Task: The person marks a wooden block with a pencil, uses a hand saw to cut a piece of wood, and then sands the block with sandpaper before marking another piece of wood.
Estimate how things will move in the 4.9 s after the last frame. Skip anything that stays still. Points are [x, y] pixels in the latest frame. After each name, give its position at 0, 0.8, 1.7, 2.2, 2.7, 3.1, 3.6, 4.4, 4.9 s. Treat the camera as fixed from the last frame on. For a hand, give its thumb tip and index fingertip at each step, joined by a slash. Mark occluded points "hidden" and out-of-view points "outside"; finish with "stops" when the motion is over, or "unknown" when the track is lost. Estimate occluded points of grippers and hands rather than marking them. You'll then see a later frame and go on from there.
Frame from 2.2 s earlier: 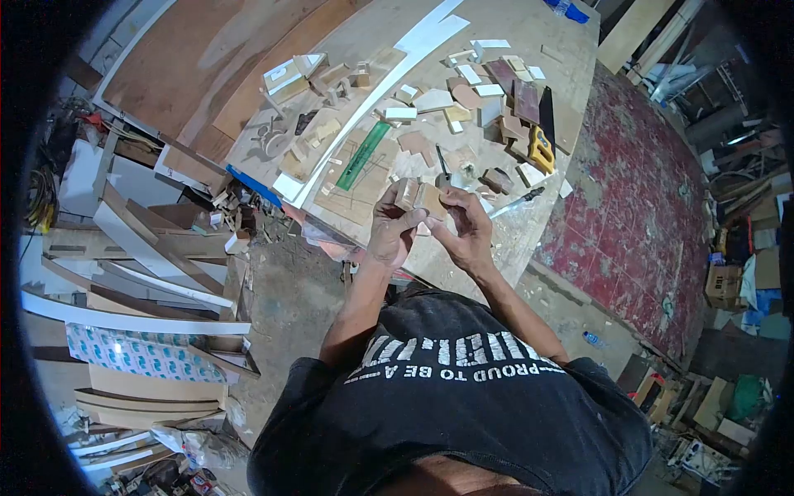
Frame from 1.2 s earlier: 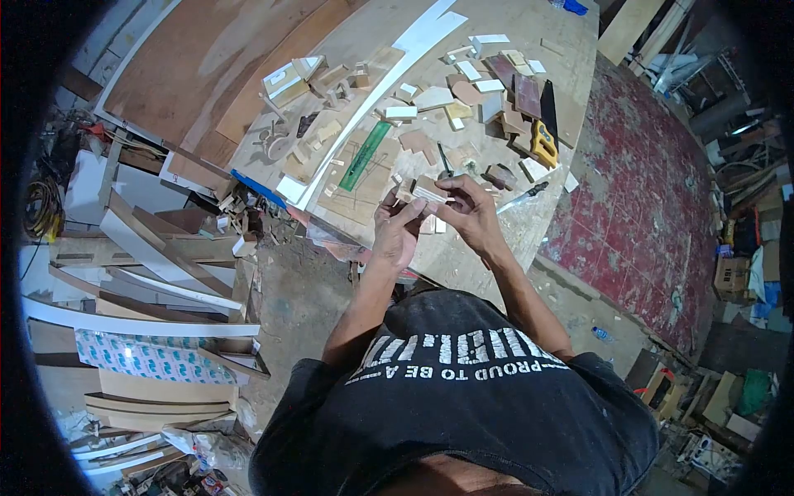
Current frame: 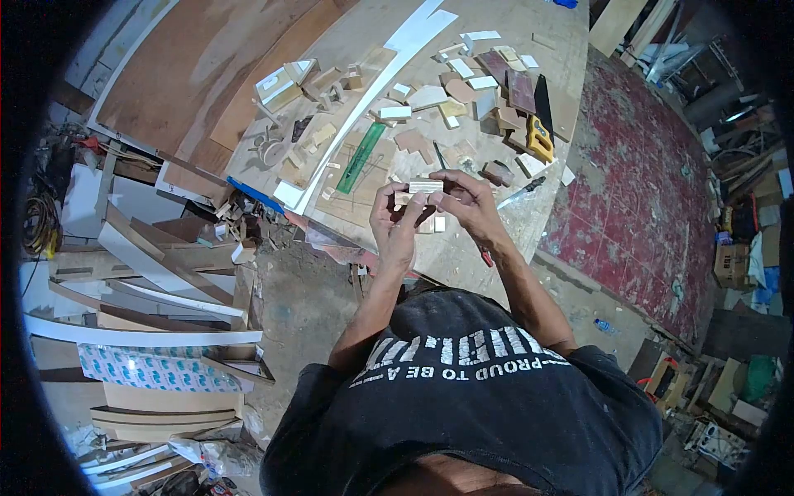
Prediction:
left hand: [420, 196]/[410, 186] [406, 192]/[399, 182] [409, 195]/[418, 189] [425, 206]/[415, 188] [431, 210]/[418, 188] [431, 212]/[411, 187] [421, 201]/[411, 185] stops
right hand: [436, 199]/[432, 180] [428, 199]/[423, 172] [429, 213]/[430, 180] [429, 218]/[431, 190] [430, 220]/[432, 191] [428, 220]/[433, 192] [436, 210]/[443, 180] stops

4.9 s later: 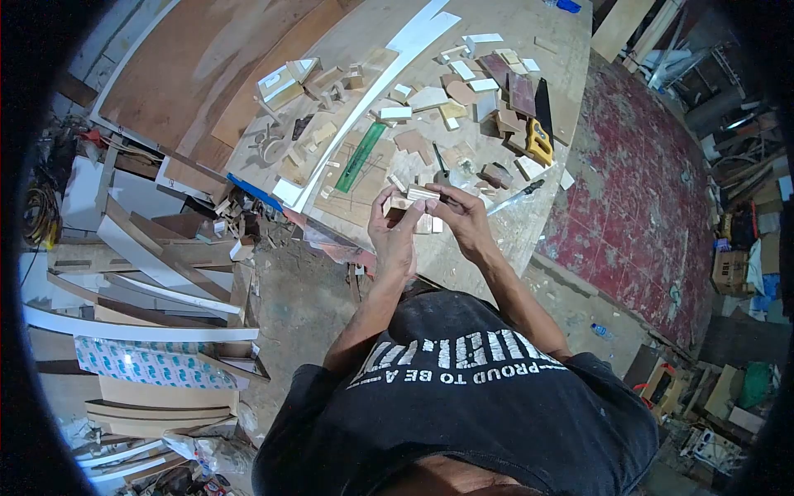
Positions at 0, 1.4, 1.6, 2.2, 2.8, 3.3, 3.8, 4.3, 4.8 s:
small plain wooden block: [402, 203] [414, 218] [451, 225] [466, 233] [429, 215] [474, 244] [412, 252] [417, 205] [440, 188]
small plywood block with striped edge: [423, 195] [429, 217] [464, 216] [474, 224] [428, 208] [480, 237] [408, 243] [415, 194] [444, 172]
dark green pencil: [439, 159] [439, 159] [439, 159] [439, 159] [439, 159] [439, 159] [439, 159] [439, 162] [484, 109]
left hand: [419, 206]/[397, 186] [421, 223]/[413, 210] [453, 232]/[444, 220] [471, 239]/[463, 220] [433, 220]/[421, 204] [480, 251]/[472, 235] [413, 252]/[402, 243] [422, 209]/[403, 190] [444, 195]/[432, 166]
right hand: [430, 205]/[427, 190] [432, 234]/[434, 212] [472, 227]/[465, 215] [507, 233]/[492, 209] [520, 250]/[512, 236] [488, 237]/[476, 236] [530, 155]/[528, 157] [428, 147]/[431, 147] [480, 103]/[472, 94]

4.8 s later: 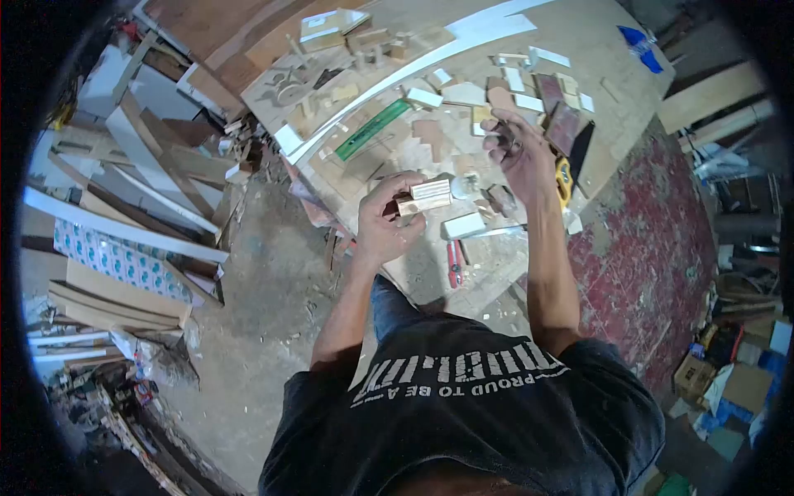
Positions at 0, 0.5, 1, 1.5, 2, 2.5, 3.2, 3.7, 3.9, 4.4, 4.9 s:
small plain wooden block: [419, 206] [506, 236] [502, 239] [506, 239] [505, 237] [506, 240] [508, 242] [511, 242] [511, 242] [510, 247] [503, 254]
small plywood block with striped edge: [431, 191] [522, 224] [522, 229] [527, 226] [527, 226] [527, 230] [528, 231] [532, 231] [532, 232] [525, 235] [517, 243]
dark green pencil: [506, 136] [574, 255] [566, 267] [566, 265] [566, 267] [568, 269] [570, 269] [576, 270] [575, 273] [611, 266] [594, 275]
left hand: [421, 214]/[419, 180] [501, 246]/[519, 212] [499, 248]/[520, 215] [505, 248]/[526, 216] [505, 247]/[526, 215] [506, 250]/[526, 219] [504, 251]/[527, 221] [508, 250]/[530, 220] [509, 252]/[531, 220] [505, 250]/[525, 224] [497, 262]/[518, 231]
right hand: [505, 128]/[501, 114] [555, 247]/[555, 233] [546, 255]/[545, 246] [546, 257]/[546, 248] [546, 258]/[545, 248] [548, 262]/[546, 252] [547, 263]/[547, 254] [557, 259]/[553, 253] [554, 264]/[552, 256] [596, 257]/[593, 242] [575, 267]/[570, 253]

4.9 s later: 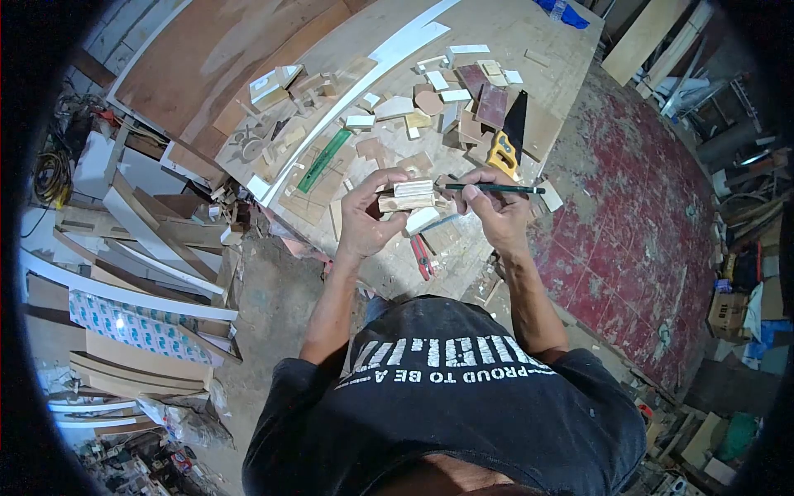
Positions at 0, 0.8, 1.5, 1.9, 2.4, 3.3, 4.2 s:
right hand: [468, 188]/[461, 179] [460, 193]/[454, 189] [458, 194]/[456, 190] [462, 201]/[460, 197] [459, 195]/[455, 190] [462, 197]/[458, 194] [461, 198]/[453, 187]

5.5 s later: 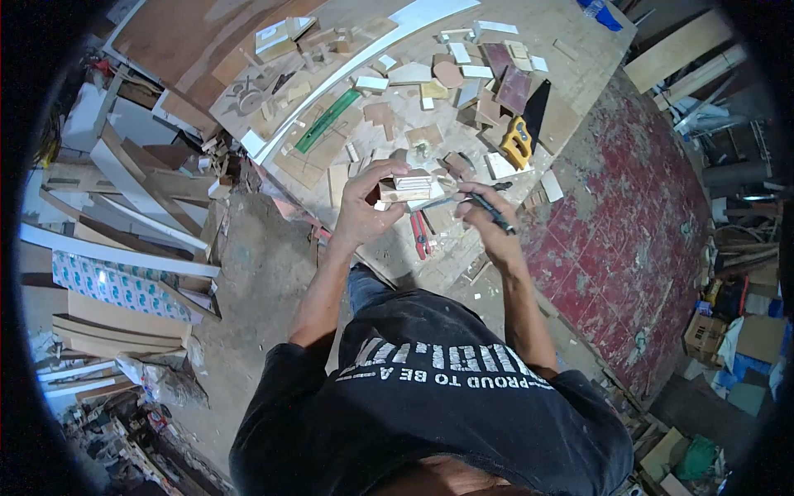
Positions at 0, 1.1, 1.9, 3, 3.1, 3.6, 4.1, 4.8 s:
small plain wooden block: [402, 195] [326, 181] [313, 174] [292, 171] [284, 170] [304, 164] [397, 204] [456, 199]
small plywood block with striped edge: [413, 184] [340, 177] [334, 172] [345, 164] [339, 147] stops
dark green pencil: [489, 211] [358, 179] [346, 181] [357, 167] [350, 154] [363, 178] stops
hand saw with yellow handle: [525, 129] [525, 129] [525, 129] [525, 129] [525, 129] [525, 129] [525, 129] [544, 118]
left hand: [398, 203]/[406, 170] [329, 187]/[330, 169] [314, 183]/[315, 168] [285, 164]/[294, 166] [277, 161]/[286, 164] [300, 156]/[309, 163] [389, 201]/[394, 199] [459, 201]/[459, 195]
right hand: [464, 205]/[461, 186] [335, 182]/[342, 163] [320, 178]/[328, 167] [342, 160]/[351, 154] [336, 150]/[343, 142] [372, 196]/[375, 175] [501, 196]/[513, 180] [530, 140]/[543, 130]

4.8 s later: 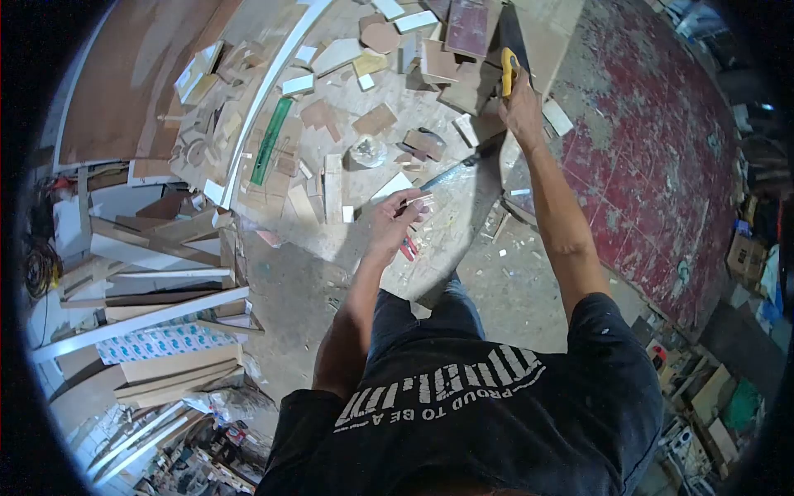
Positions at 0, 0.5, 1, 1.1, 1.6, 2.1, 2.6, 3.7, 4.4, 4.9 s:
small plain wooden block: [417, 201] [475, 220] [471, 224] [470, 222] [471, 218] [474, 215] stops
hand saw with yellow handle: [512, 56] [578, 253] [465, 289] [460, 283] [453, 284] [454, 285] [448, 290] [452, 288] [448, 293] [452, 286]
left hand: [421, 204]/[421, 192] [468, 231]/[472, 220] [468, 229]/[477, 217] [468, 228]/[476, 213] [471, 223]/[476, 209] [472, 219]/[477, 205] [473, 219]/[479, 207] stops
right hand: [502, 89]/[514, 72] [587, 309]/[584, 286] [441, 332]/[459, 320] [437, 328]/[455, 315] [429, 326]/[448, 314] [432, 326]/[446, 315] [430, 330]/[443, 321] [431, 326]/[446, 318] stops

